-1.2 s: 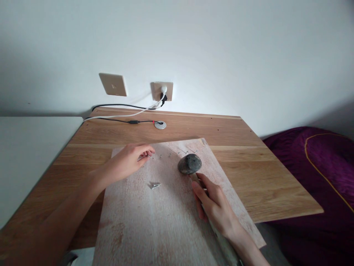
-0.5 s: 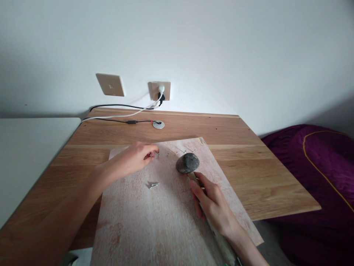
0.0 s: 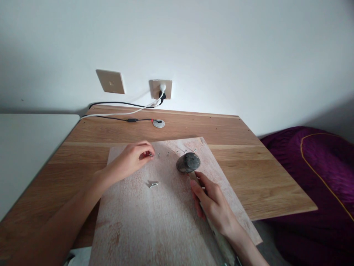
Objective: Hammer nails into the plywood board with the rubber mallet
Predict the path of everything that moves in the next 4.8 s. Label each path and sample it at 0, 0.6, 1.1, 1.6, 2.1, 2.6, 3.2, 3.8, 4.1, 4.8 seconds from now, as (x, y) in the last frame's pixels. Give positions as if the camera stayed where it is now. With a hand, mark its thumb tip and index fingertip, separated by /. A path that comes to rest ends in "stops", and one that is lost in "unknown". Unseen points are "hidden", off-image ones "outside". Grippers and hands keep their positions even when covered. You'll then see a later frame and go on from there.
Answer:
rubber mallet: (192, 174) (192, 174) (191, 174) (192, 174) (182, 167) (161, 159) (163, 163) (169, 166) (182, 174) (183, 174)
left hand: (151, 156)/(153, 158) (153, 155)/(157, 157) (152, 155)/(155, 152) (151, 156)/(156, 150) (149, 156)/(155, 148) (149, 157)/(156, 149) (147, 156)/(156, 149) (148, 157)/(155, 146) (149, 171)/(151, 168) (143, 185)/(143, 187)
right hand: (189, 179)/(186, 183) (188, 179)/(185, 182) (188, 179)/(185, 181) (189, 179)/(186, 183) (177, 174)/(182, 185) (158, 165)/(160, 172) (160, 170)/(161, 177) (165, 173)/(169, 182) (178, 181)/(177, 186) (179, 179)/(176, 182)

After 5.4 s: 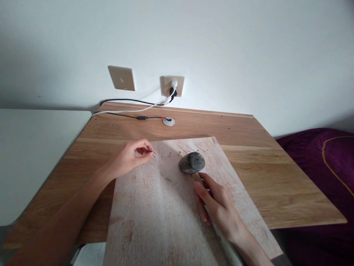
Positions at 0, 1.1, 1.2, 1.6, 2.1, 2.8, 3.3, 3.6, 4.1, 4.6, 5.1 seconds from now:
left hand: (152, 154)/(152, 154) (151, 154)/(153, 156) (151, 154)/(153, 155) (151, 155)/(154, 156) (150, 154)/(153, 158) (152, 155)/(153, 159) (155, 155)/(152, 159) (156, 154)/(153, 159) (155, 153)/(155, 153) (152, 155)/(157, 147) (152, 155)/(157, 146)

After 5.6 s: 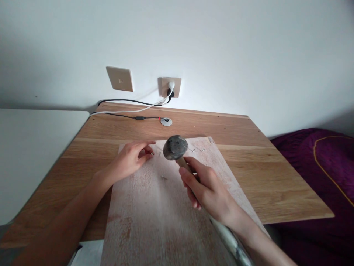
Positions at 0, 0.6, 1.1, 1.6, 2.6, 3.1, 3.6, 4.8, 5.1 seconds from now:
rubber mallet: (181, 161) (164, 157) (163, 160) (162, 160) (189, 173) stops
small silver nail: (164, 178) (164, 178) (164, 178) (164, 178) (164, 178) (161, 172) (144, 153) stops
left hand: (150, 154)/(155, 147) (151, 154)/(154, 149) (151, 153)/(157, 138) (151, 153)/(157, 137) (161, 176)/(163, 176) (159, 170)/(160, 173) (144, 149)/(143, 152) (140, 157)/(143, 158) (143, 157)/(144, 156)
right hand: (177, 170)/(178, 176) (163, 166)/(165, 172) (161, 167)/(162, 172) (160, 168)/(162, 173) (186, 179)/(186, 186) stops

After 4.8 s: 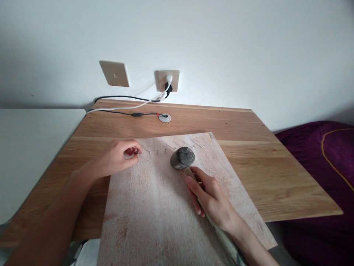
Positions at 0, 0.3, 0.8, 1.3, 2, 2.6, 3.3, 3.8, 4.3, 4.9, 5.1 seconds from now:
rubber mallet: (187, 171) (187, 171) (187, 170) (185, 172) (147, 157) (147, 158) (148, 160) (149, 160) (166, 172) (212, 186) (213, 186)
small silver nail: (139, 153) (139, 153) (140, 152) (140, 153) hidden hidden hidden hidden (140, 153) (149, 152) (149, 152)
left hand: (136, 155)/(139, 156) (139, 154)/(141, 154) (140, 153)/(141, 153) (142, 155)/(143, 151) (139, 154)/(144, 147) (140, 153)/(146, 146) (141, 152)/(148, 140) (138, 153)/(147, 141) (140, 155)/(147, 143) (146, 149)/(147, 145) (146, 148)/(147, 145)
right hand: (184, 176)/(184, 185) (184, 176)/(185, 185) (184, 176)/(185, 185) (180, 178)/(184, 187) (146, 165)/(149, 172) (145, 167)/(150, 175) (146, 169)/(150, 175) (147, 169)/(151, 175) (161, 180)/(165, 189) (208, 192)/(206, 197) (209, 191)/(211, 207)

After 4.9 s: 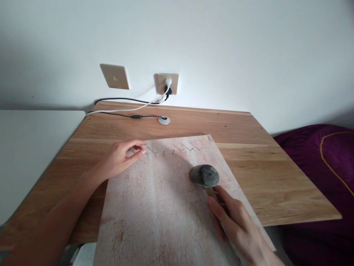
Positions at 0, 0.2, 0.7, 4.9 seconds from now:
rubber mallet: (210, 190) (211, 189) (210, 191) (296, 180)
plywood board: (171, 199) (171, 199) (171, 199) (271, 185)
left hand: (145, 151)/(146, 147) (145, 150)/(146, 147) (146, 150)/(146, 148) (206, 140)/(208, 135)
right hand: (206, 196)/(205, 200) (207, 195)/(209, 211) (208, 195)/(206, 190) (306, 248)/(294, 225)

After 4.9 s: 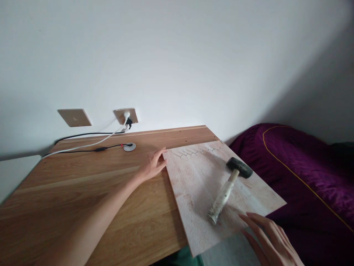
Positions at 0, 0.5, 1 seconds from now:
left hand: (166, 160)/(168, 155) (179, 192)/(182, 186) (160, 177)/(173, 182)

